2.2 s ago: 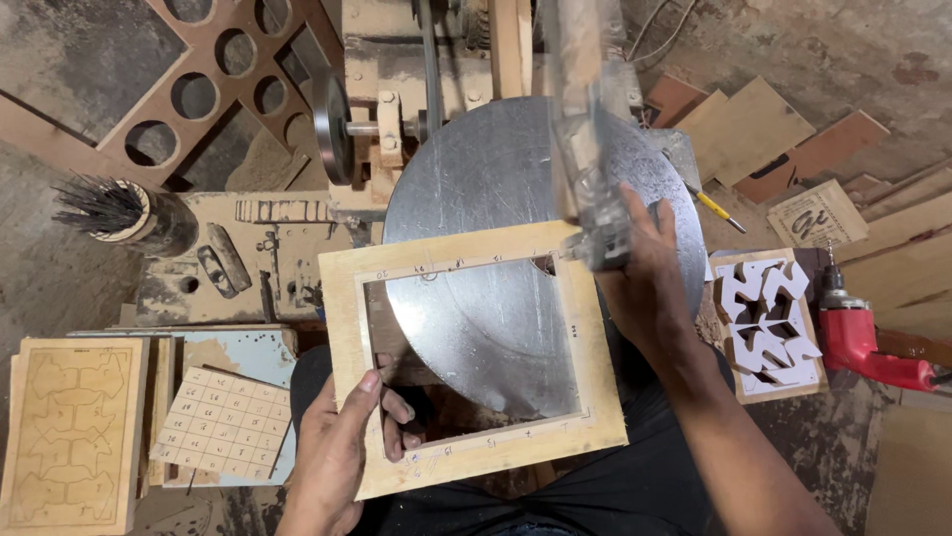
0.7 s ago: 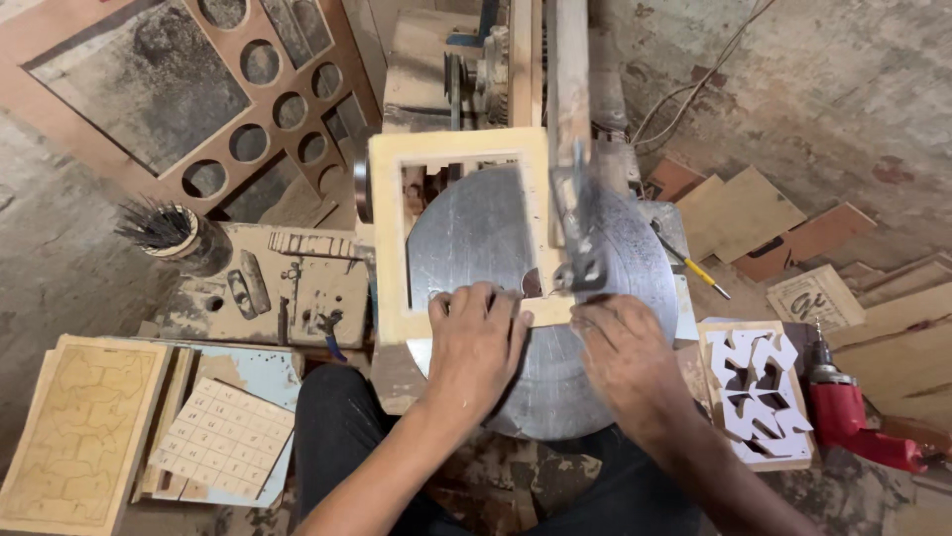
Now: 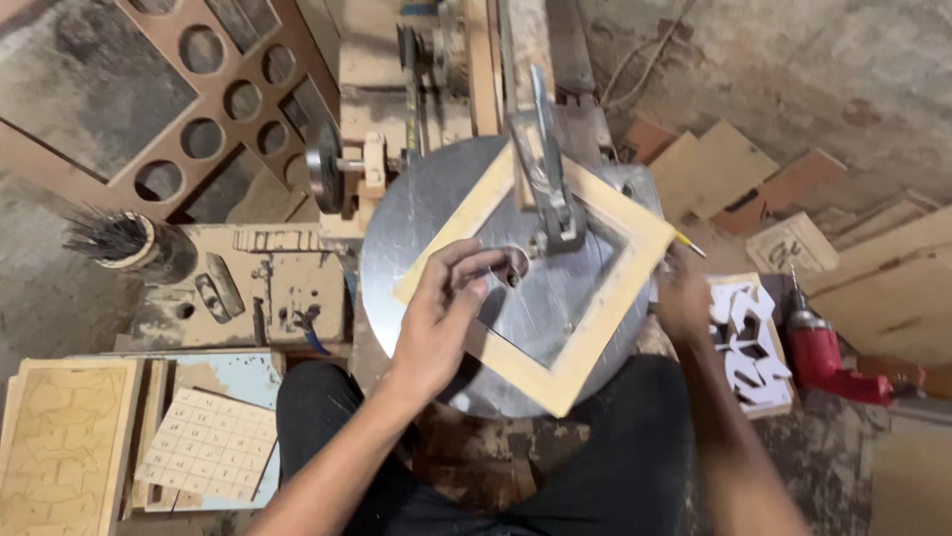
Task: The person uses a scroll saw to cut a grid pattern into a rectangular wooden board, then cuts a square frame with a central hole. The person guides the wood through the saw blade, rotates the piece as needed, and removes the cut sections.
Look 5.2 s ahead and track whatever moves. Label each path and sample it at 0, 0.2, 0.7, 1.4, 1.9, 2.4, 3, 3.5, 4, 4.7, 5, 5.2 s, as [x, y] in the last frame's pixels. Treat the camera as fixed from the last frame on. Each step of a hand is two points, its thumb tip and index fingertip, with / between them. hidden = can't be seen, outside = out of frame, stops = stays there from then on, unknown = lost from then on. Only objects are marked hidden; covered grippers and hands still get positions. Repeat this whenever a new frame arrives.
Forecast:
rectangular plywood frame: [535, 275] [545, 290] [480, 221] [503, 208] [498, 198] [491, 195] [434, 228] [425, 239] [423, 235] [418, 312] [447, 376] [464, 394]
left hand: [489, 288]/[491, 252] [486, 377]/[486, 287] [528, 358]/[492, 284] [509, 335]/[499, 273] [509, 330]/[499, 267] [510, 324]/[497, 266] [491, 331]/[496, 287] [492, 329]/[492, 284] [494, 326]/[493, 282] [353, 274]/[333, 237] [376, 384]/[388, 372] [384, 408]/[408, 406]
right hand: [661, 281]/[667, 262] [627, 320]/[649, 268] [554, 336]/[583, 291] [541, 323]/[571, 292] [539, 318]/[570, 291] [532, 318]/[560, 286] [546, 305]/[554, 295] [546, 303]/[548, 284] [545, 301]/[547, 287] [542, 300]/[540, 273] [548, 292]/[548, 259] [547, 285]/[540, 259]

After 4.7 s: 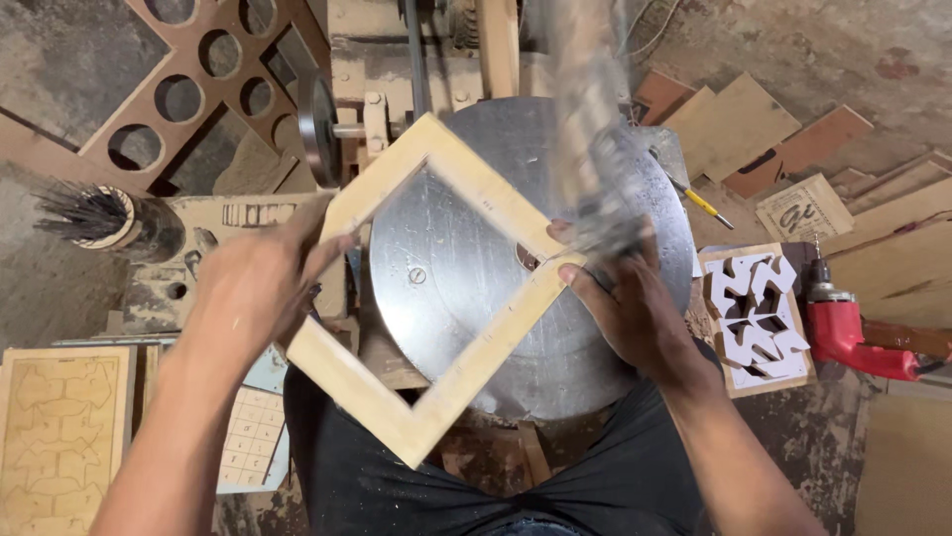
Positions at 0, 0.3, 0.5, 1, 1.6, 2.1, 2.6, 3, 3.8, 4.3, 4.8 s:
rectangular plywood frame: [425, 289] [460, 358] [479, 376] [478, 375] [481, 372] [484, 375] [468, 345] [469, 173] [524, 231] [545, 194] [539, 170]
left hand: [347, 246]/[321, 201] [382, 369]/[392, 351] [391, 392]/[416, 386] [389, 391]/[417, 391] [398, 390]/[419, 396] [401, 398]/[423, 401] [385, 359]/[382, 344] [504, 248]/[487, 244] [515, 348]/[495, 240] [539, 351]/[523, 254] [539, 326]/[523, 237]
right hand: [568, 274]/[564, 242] [573, 263]/[573, 225] [572, 255]/[563, 225] [575, 251]/[568, 231] [628, 221]/[614, 209] [669, 208]/[661, 192] [611, 260]/[594, 241] [575, 309]/[584, 289] [679, 265]/[697, 224] [670, 281]/[687, 248] [553, 298]/[586, 252]

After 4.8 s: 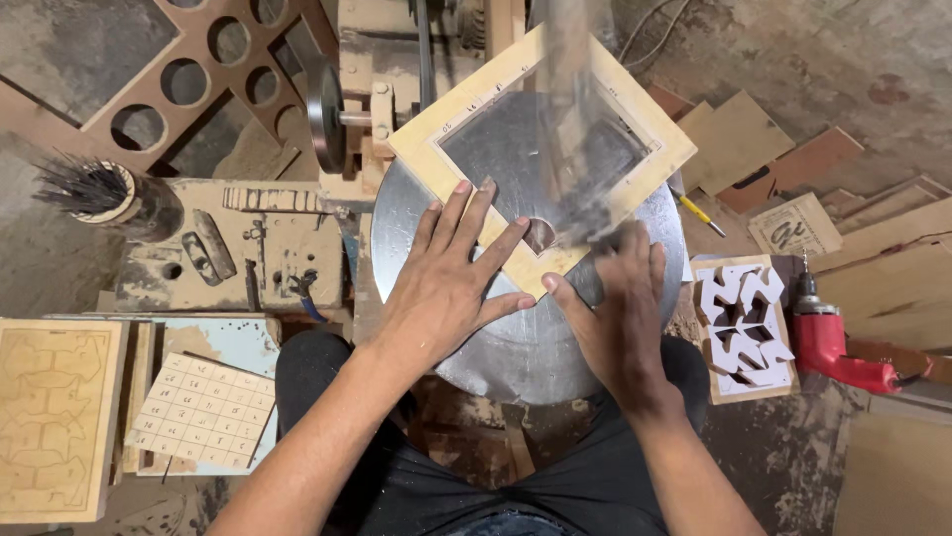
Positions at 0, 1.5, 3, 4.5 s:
rectangular plywood frame: [543, 156] [472, 160] [441, 168] [452, 338]
left hand: [535, 308]/[524, 221] [503, 293]/[512, 241] [512, 293]/[503, 239] [354, 346]/[377, 345]
right hand: [549, 284]/[585, 241] [564, 278]/[575, 257] [549, 270]/[561, 252] [575, 239]/[561, 216]

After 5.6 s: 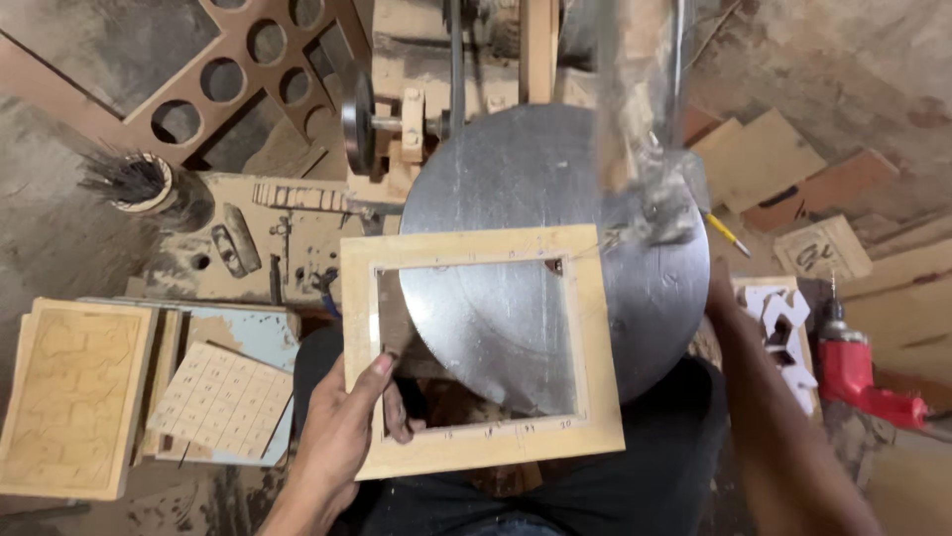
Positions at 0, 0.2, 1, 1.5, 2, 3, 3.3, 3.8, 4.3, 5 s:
rectangular plywood frame: [478, 347] [476, 346] [556, 162] [549, 213] [562, 214] [557, 163] [553, 156] [502, 165] [457, 199] [459, 188]
left hand: [382, 359]/[399, 368] [383, 354]/[398, 365] [515, 219]/[502, 206] [510, 324]/[494, 244] [513, 368]/[512, 270] [553, 320]/[538, 236] [553, 317]/[537, 233] [539, 301]/[536, 246] [532, 307]/[534, 262] [533, 299]/[534, 254]
right hand: [675, 243]/[664, 230] [703, 207]/[698, 176] [576, 330]/[583, 307] [715, 274]/[713, 262] [725, 269]/[733, 240] [564, 307]/[606, 263] [564, 303]/[605, 260] [578, 299]/[600, 267] [587, 279]/[593, 265] [588, 272]/[594, 285]

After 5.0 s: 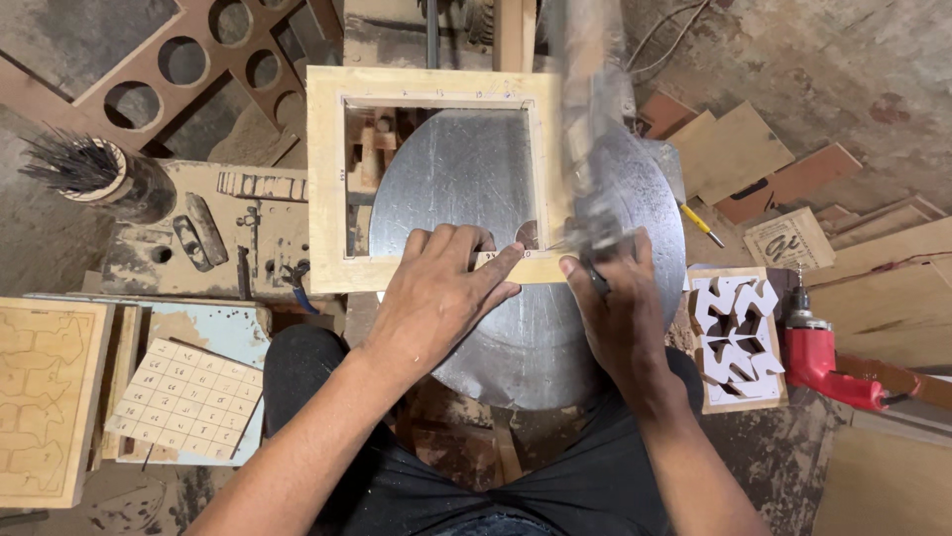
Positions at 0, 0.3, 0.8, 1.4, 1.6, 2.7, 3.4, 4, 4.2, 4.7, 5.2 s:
rectangular plywood frame: [440, 179] [432, 194] [427, 275] [467, 362] [466, 361] [470, 354] [460, 345] [498, 167] [562, 180] [517, 240] [517, 240]
left hand: [515, 293]/[517, 247] [517, 299]/[517, 250] [351, 234]/[330, 176] [383, 392]/[405, 378] [384, 388]/[404, 379] [393, 383]/[409, 374] [385, 369]/[386, 355] [508, 176]/[500, 174] [542, 145]/[534, 140] [558, 258]/[550, 228] [570, 245]/[570, 234]
right hand: [571, 266]/[577, 279] [562, 276]/[576, 285] [569, 267]/[558, 237] [566, 246]/[548, 226] [558, 246]/[564, 219] [679, 210]/[661, 197] [598, 256]/[575, 229] [559, 314]/[568, 297] [609, 271]/[607, 268] [627, 34]/[618, 37] [691, 27]/outside

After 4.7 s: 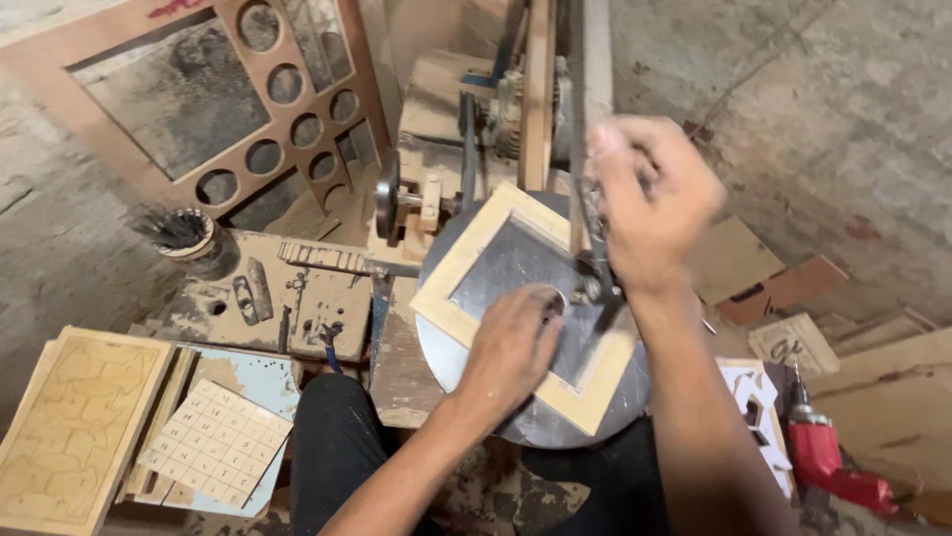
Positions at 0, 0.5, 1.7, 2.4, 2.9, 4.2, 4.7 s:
rectangular plywood frame: [533, 310] [533, 310] [623, 416] [716, 420] [785, 402] [740, 392] [740, 392]
left hand: [562, 318]/[556, 295] [572, 310]/[572, 301] [553, 431]/[543, 377] [526, 513]/[517, 492] unknown
right hand: [603, 162]/[599, 163] [637, 161]/[633, 144] [737, 512]/[715, 489] [715, 472]/[704, 470] [814, 400]/[787, 403] [674, 201]/[657, 166] [625, 190]/[625, 179]

